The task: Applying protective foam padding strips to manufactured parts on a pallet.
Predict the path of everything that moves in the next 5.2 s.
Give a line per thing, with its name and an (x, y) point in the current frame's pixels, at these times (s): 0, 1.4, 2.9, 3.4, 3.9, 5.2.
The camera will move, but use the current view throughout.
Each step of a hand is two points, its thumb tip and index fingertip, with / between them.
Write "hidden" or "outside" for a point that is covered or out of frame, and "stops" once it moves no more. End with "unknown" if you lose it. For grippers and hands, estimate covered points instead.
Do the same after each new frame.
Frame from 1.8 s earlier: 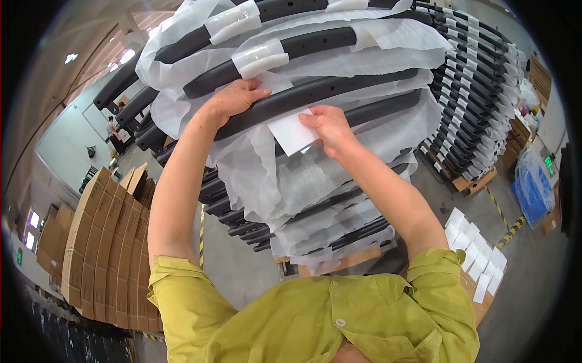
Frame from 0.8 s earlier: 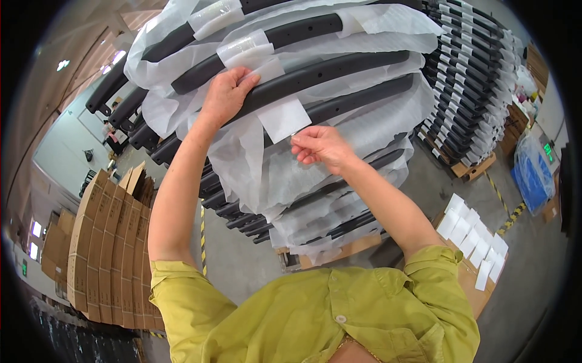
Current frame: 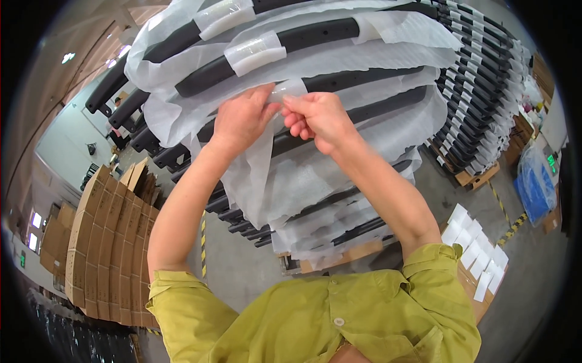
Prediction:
white foam padding strip: (289, 91) hidden (272, 102) stops
white foam padding strip: hidden (480, 285) (446, 234) (445, 240) (422, 225) (371, 97)
left hand: (275, 107)/(270, 87) (173, 79)/(168, 73) (462, 227)/(460, 220) (459, 234)/(457, 227) (420, 229)/(421, 218) (359, 58)/(351, 58)
right hand: (285, 98)/(287, 114) (470, 291)/(477, 294) (487, 214)/(488, 206) (480, 212)/(480, 208) (470, 210)/(466, 202) (383, 106)/(381, 106)

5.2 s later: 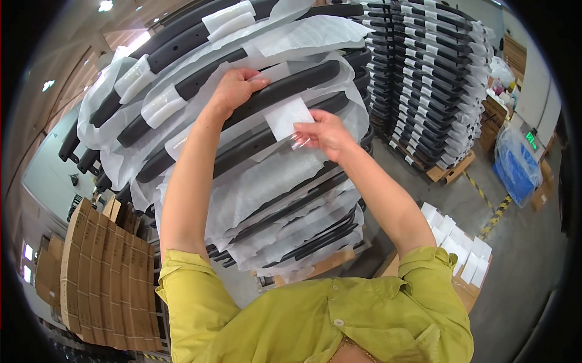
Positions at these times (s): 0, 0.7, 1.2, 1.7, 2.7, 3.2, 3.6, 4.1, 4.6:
white foam padding strip: (287, 115) (285, 90) (268, 94) (283, 90) stops
white foam padding strip: hidden hidden hidden hidden (453, 264) (434, 256) (346, 261) (265, 198) (242, 184)
left hand: (268, 80)/(265, 81) (279, 103)/(274, 94) (276, 100)/(267, 79) (263, 75)/(253, 74) (196, 72)/(195, 65) (362, 207)/(363, 190) (339, 254)/(343, 242) (212, 157)/(212, 152) (208, 158)/(212, 153)
right hand: (298, 122)/(298, 122) (292, 113)/(295, 125) (275, 76)/(278, 88) (373, 173)/(367, 186) (446, 267)/(458, 269) (442, 257)/(440, 255) (388, 259)/(394, 248) (272, 205)/(271, 205) (243, 185)/(242, 181)

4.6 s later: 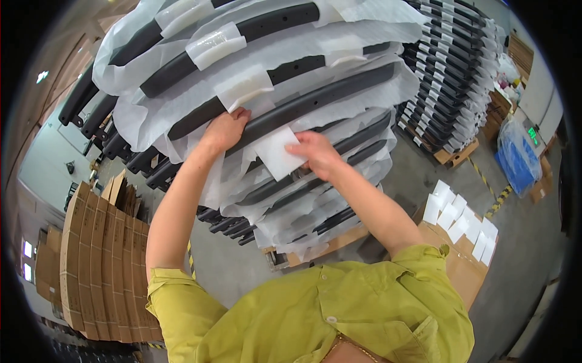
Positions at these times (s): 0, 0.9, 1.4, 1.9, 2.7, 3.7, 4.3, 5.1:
white foam padding strip: (279, 151) (273, 145) (271, 126) (267, 117) (259, 131) stops
white foam padding strip: hidden hidden hidden hidden (465, 228) (467, 232) (443, 190) (352, 115)
left hand: (249, 117)/(251, 114) (249, 121)/(242, 121) (267, 138)/(259, 124) (264, 133)/(260, 113) (240, 104)/(222, 101) (383, 205)/(379, 188) (410, 191)/(408, 186) (327, 79)/(320, 80)
right hand: (289, 149)/(285, 145) (286, 164)/(285, 169) (277, 156)/(280, 167) (262, 112)/(266, 129) (390, 224)/(386, 232) (451, 244)/(450, 245) (428, 205)/(426, 197) (352, 118)/(349, 118)

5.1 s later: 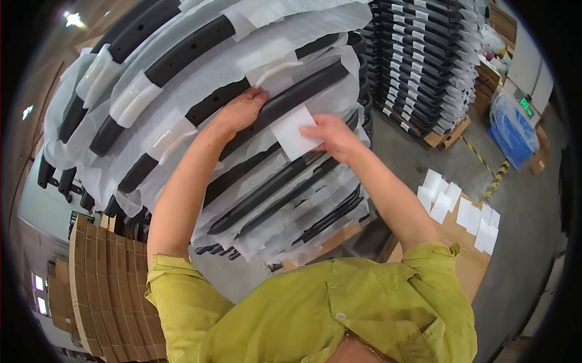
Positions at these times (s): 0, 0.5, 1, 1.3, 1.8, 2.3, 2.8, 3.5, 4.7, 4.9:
white foam padding strip: (296, 131) (301, 129) (291, 105) (291, 102) (279, 103) (283, 107) stops
white foam padding strip: (486, 238) (486, 238) (486, 238) (486, 238) (486, 238) (486, 238) (488, 237) (487, 238) (244, 201) (241, 199)
left hand: (265, 93)/(263, 93) (252, 108)/(246, 105) (272, 130)/(273, 119) (277, 119)/(267, 95) (274, 111)/(263, 98) (257, 91)/(244, 85) (214, 95)/(214, 82) (262, 129)/(253, 114) (217, 166)/(214, 156) (216, 168)/(212, 156)
right hand: (303, 130)/(301, 129) (305, 150)/(306, 157) (289, 133)/(293, 141) (293, 128)/(298, 142) (291, 78)/(277, 107) (409, 216)/(403, 225) (481, 246)/(490, 248) (488, 251)/(488, 251) (255, 190)/(253, 187) (253, 199)/(250, 196)

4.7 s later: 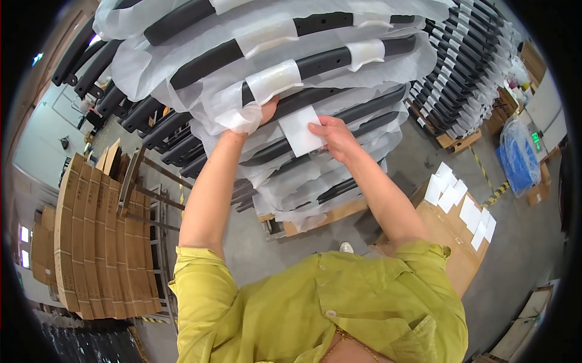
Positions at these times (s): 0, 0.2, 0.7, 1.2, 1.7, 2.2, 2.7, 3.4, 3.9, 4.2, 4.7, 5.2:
white foam padding strip: (301, 130) (303, 126) (306, 125) (300, 105) (297, 102) (294, 97) (293, 105) stops
white foam padding strip: (450, 199) (450, 199) (450, 199) (450, 199) (450, 199) (450, 199) (450, 199) (446, 204) (448, 205) (411, 198) (366, 136) (352, 105)
left hand: (278, 91)/(276, 82) (280, 92)/(276, 81) (274, 99)/(269, 93) (277, 132)/(280, 125) (281, 113)/(278, 94) (286, 109)/(279, 96) (264, 96)/(252, 93) (214, 111)/(208, 112) (272, 136)/(274, 120) (401, 205)/(410, 184) (352, 113)/(352, 100) (325, 76)/(322, 66)
right hand: (309, 125)/(304, 124) (306, 133)/(301, 131) (306, 153)/(305, 158) (292, 129)/(293, 138) (293, 118)/(294, 131) (305, 89)/(291, 111) (399, 202)/(396, 209) (437, 213)/(449, 215) (445, 216)/(446, 216) (411, 207)/(409, 204) (379, 145)/(372, 143) (359, 102)/(356, 101)

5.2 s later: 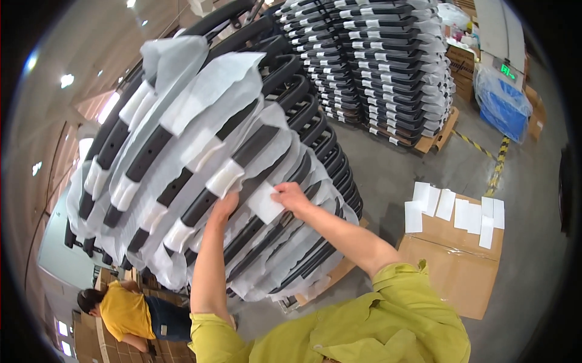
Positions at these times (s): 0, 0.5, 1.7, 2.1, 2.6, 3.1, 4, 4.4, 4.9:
white foam padding strip: (266, 201) (262, 201) (256, 189) (256, 194) (244, 198) (250, 188) stops
white foam padding strip: (414, 217) (414, 217) (414, 217) (414, 217) (414, 217) (414, 217) (402, 229) (305, 264) (264, 258)
left hand: (238, 184)/(236, 173) (226, 192)/(220, 190) (252, 188)/(248, 183) (251, 195)/(242, 193) (253, 198)/(246, 193) (239, 182)/(230, 186) (242, 203)/(240, 191) (305, 268)/(302, 267) (233, 243)/(232, 238)
right hand: (270, 196)/(270, 194) (267, 213)/(268, 213) (264, 199)/(268, 206) (265, 200)/(268, 208) (247, 180)/(245, 185) (355, 224)/(356, 233) (413, 238)/(412, 236) (324, 257)/(321, 253) (267, 250)/(265, 246)

